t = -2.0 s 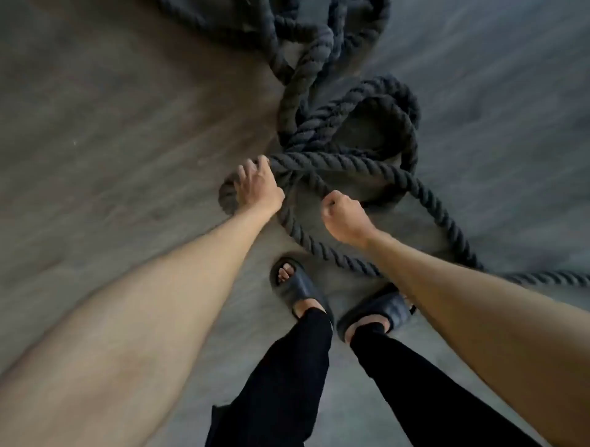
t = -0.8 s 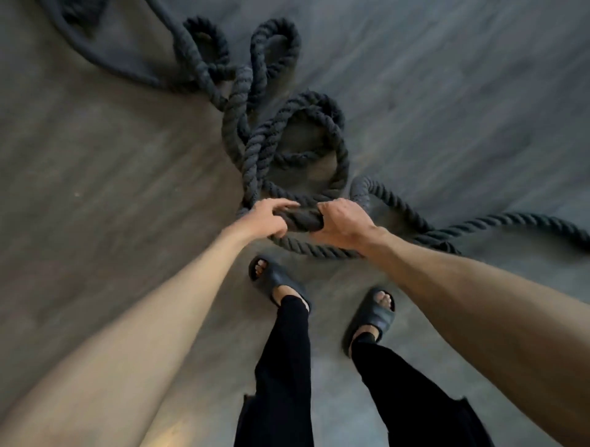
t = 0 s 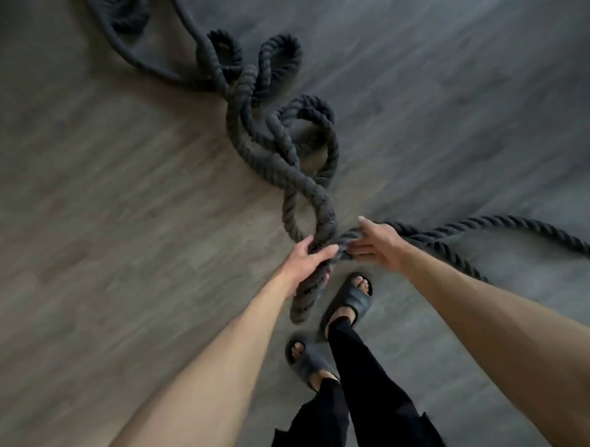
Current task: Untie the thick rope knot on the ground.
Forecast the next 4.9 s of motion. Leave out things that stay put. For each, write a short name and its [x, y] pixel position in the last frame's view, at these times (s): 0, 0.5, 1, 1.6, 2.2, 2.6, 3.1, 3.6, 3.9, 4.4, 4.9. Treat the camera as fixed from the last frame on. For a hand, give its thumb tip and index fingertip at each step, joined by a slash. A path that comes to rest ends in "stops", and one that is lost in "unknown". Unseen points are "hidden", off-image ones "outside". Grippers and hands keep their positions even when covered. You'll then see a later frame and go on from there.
thick black battle rope: [304, 189] [307, 213] [344, 182] [378, 186] [382, 188] [368, 196] [362, 202] [363, 184] [363, 178] [383, 193] [393, 198]
left hand: [337, 249]/[330, 251] [291, 250]/[298, 250] [365, 218]/[351, 223] [337, 209]/[325, 185] [376, 260]/[363, 256] [338, 278]/[335, 262] [349, 200]/[351, 210] [386, 128]/[370, 138] [373, 107]/[365, 128] [358, 194]/[358, 222] [379, 176]/[377, 201]
right hand: [351, 221]/[349, 235] [319, 241]/[317, 258] [380, 189]/[368, 211] [379, 211]/[378, 219] [399, 215]/[415, 222] [388, 204]/[386, 227] [353, 219]/[361, 230] [343, 222]/[362, 214] [344, 221]/[362, 217] [406, 149]/[392, 186] [397, 216]/[387, 218]

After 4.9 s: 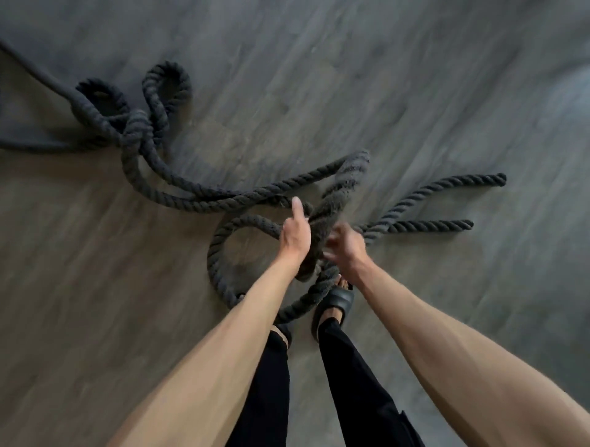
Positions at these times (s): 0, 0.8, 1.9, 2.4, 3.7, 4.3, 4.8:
thick black battle rope: [323, 207] [333, 192] [259, 197] [282, 265] [237, 326] [237, 326] [280, 325]
left hand: [298, 200]/[308, 218] [312, 219]/[333, 244] [264, 205]/[257, 220] [205, 343]/[225, 339] outside [256, 340]/[265, 345] [291, 310]/[300, 309]
right hand: [331, 225]/[323, 231] [379, 118]/[354, 144] [265, 248]/[252, 238] [258, 261]/[256, 272] outside [282, 331]/[275, 322] [330, 306]/[341, 302]

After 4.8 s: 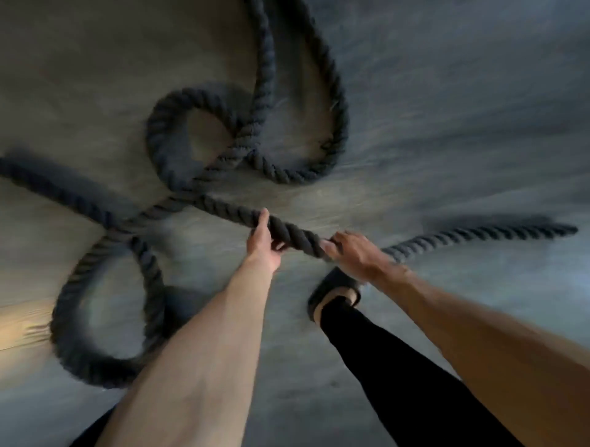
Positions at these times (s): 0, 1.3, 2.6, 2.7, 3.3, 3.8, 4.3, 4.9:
thick black battle rope: [244, 212] [459, 2] outside outside outside outside outside outside
left hand: [273, 207]/[279, 218] outside outside outside outside outside outside outside
right hand: [323, 241]/[335, 249] outside outside outside outside outside outside outside

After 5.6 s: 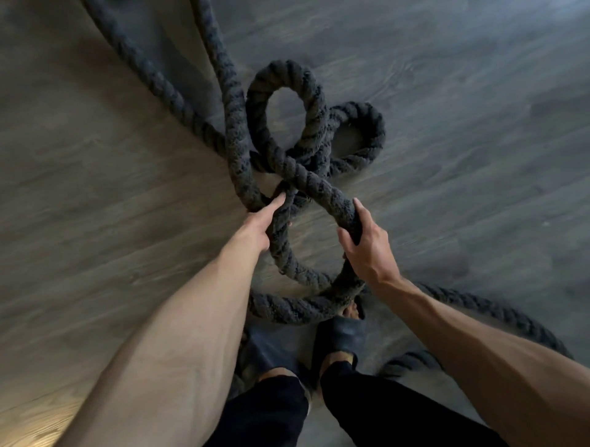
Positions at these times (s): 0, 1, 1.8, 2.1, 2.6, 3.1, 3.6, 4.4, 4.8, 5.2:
thick black battle rope: [300, 180] [268, 122] [314, 41] [319, 51] [327, 38] [331, 4] [301, 13] outside [409, 76] [469, 40]
left hand: [296, 191]/[284, 208] [255, 25]/[239, 72] unknown
right hand: [340, 228]/[356, 199] [290, 182]/[235, 226] [217, 298]/[221, 219] unknown

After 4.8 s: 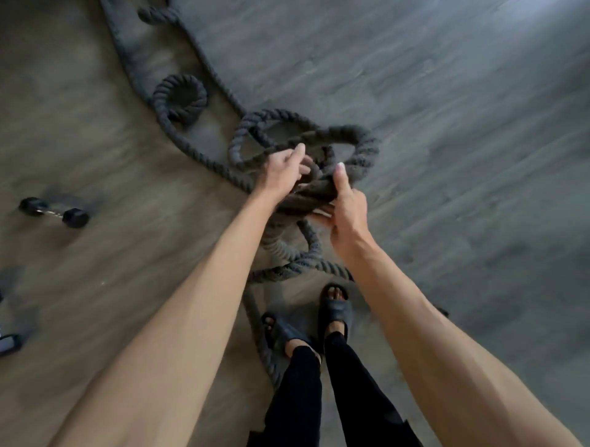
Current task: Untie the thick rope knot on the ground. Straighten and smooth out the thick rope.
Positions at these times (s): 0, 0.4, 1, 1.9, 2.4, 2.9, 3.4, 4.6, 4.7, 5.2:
thick black battle rope: [304, 189] [324, 176] [328, 182] [346, 167] [297, 182] [297, 182] [297, 182] [297, 182] [297, 182] [230, 102]
left hand: [305, 143]/[314, 166] [326, 148]/[315, 181] [343, 183]/[338, 218] [398, 209]/[389, 185] [439, 250]/[437, 248] [294, 194]/[294, 198] [167, 127]/[170, 132] [169, 16]/[170, 11] [179, 32]/[180, 29] [208, 52]/[203, 71]
right hand: [333, 168]/[315, 183] [400, 171]/[359, 176] [459, 137]/[411, 154] [520, 188]/[501, 189] [480, 229]/[470, 227] [341, 205]/[334, 215] [186, 115]/[193, 131] outside/[191, 3] [185, 10]/[191, 15] [181, 35]/[193, 40]

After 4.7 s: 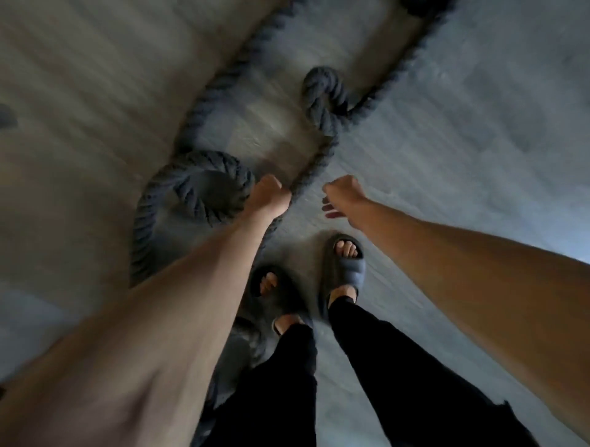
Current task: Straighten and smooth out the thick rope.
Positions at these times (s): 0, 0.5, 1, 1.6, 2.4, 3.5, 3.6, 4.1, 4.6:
thick black battle rope: [230, 175] [297, 193] [319, 208] [388, 275] [498, 427] outside outside outside outside
left hand: [282, 195]/[282, 205] [298, 213]/[275, 204] [347, 244]/[339, 246] [406, 317]/[367, 283] outside/[473, 416] outside outside outside outside
right hand: [326, 189]/[325, 196] [312, 156]/[320, 165] [302, 138]/[316, 163] [370, 149]/[390, 170] [458, 288]/[499, 318] outside outside outside outside

